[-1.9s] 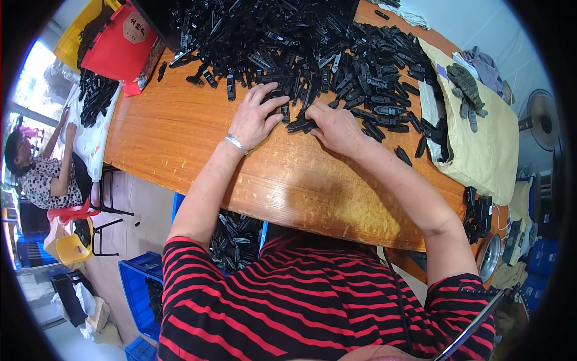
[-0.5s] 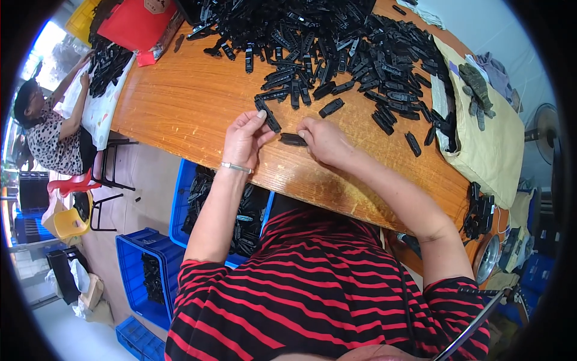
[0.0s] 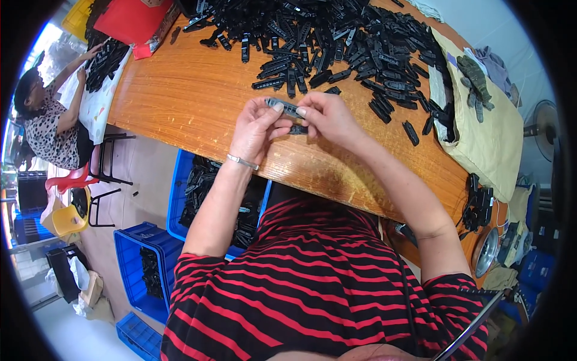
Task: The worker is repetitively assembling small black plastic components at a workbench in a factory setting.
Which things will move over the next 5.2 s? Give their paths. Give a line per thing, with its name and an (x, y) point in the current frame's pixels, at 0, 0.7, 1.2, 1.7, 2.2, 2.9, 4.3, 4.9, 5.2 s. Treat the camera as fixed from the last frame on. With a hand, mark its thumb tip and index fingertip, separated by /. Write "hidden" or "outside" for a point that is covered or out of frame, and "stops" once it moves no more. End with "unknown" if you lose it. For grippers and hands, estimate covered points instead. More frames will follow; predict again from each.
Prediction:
black plastic housing: (298, 130) (292, 131) (293, 131) (288, 145) hidden hidden hidden hidden hidden
black slotted plastic strip: (286, 108) (291, 125) (292, 126) (285, 140) hidden hidden hidden hidden hidden
black plastic housing: (332, 92) (332, 92) (332, 92) (332, 92) (324, 100) (299, 115) (286, 123) stops
black slotted plastic strip: (268, 83) (268, 83) (268, 83) (268, 83) (268, 83) (268, 83) hidden (288, 111) (287, 117)
left hand: (277, 103)/(276, 104) (282, 119)/(277, 121) (282, 122)/(274, 121) (280, 147)/(279, 142) (313, 209)/(320, 203) (386, 348)/(413, 332) (271, 86)/(269, 79) (275, 104)/(270, 97) (278, 110)/(273, 110)
right hand: (298, 110)/(298, 112) (298, 122)/(306, 126) (302, 126)/(311, 126) (303, 134)/(308, 132) (328, 105)/(327, 95) (304, 116)/(306, 106) (305, 126)/(303, 119) (301, 107)/(298, 109) (294, 113)/(301, 116)

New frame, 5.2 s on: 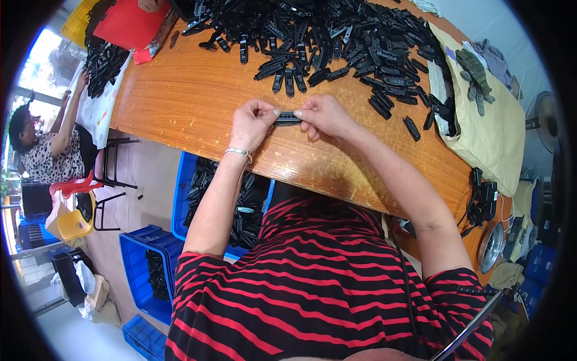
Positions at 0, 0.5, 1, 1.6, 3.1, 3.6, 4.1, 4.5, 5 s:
black plastic housing: (288, 122) (289, 124) (290, 122) (232, 166) hidden hidden hidden hidden hidden
black slotted plastic strip: (288, 116) (289, 118) (290, 118) (231, 163) hidden hidden hidden hidden hidden
black plastic housing: (319, 77) (319, 77) (319, 77) (319, 77) (306, 119) (308, 120) (309, 126) (241, 163) hidden
black slotted plastic strip: (278, 82) (278, 82) (278, 82) (278, 82) (304, 113) (308, 114) (308, 122) (238, 161) hidden
black plastic housing: (338, 73) (338, 73) (338, 73) (338, 73) (338, 73) (338, 73) (338, 73) (338, 73) (316, 108)
left hand: (278, 110)/(274, 110) (279, 113)/(272, 116) (279, 117)/(272, 116) (230, 167)/(227, 161) (295, 112)/(292, 111) (296, 112)/(291, 113) (295, 120)/(289, 115) (233, 162)/(232, 159) (272, 81)/(266, 73)
right hand: (295, 112)/(301, 116) (295, 113)/(302, 118) (299, 116)/(307, 116) (312, 107)/(315, 100) (313, 109)/(317, 113) (313, 112)/(323, 116) (315, 118)/(322, 119) (323, 102)/(329, 97) (320, 106)/(321, 103)

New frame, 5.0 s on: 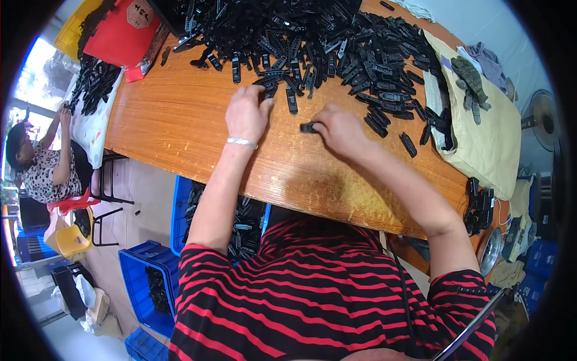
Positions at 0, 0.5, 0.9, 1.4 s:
black plastic housing: (312, 128) (301, 141) stops
black slotted plastic strip: (269, 94) (284, 109) (299, 125) (299, 137)
left hand: (267, 100)/(260, 91) (278, 110)/(275, 104) (288, 120)/(285, 112) (288, 135)/(284, 135)
right hand: (315, 125)/(317, 121) (303, 120)/(302, 116) (308, 118)/(309, 120) (302, 131)/(314, 134)

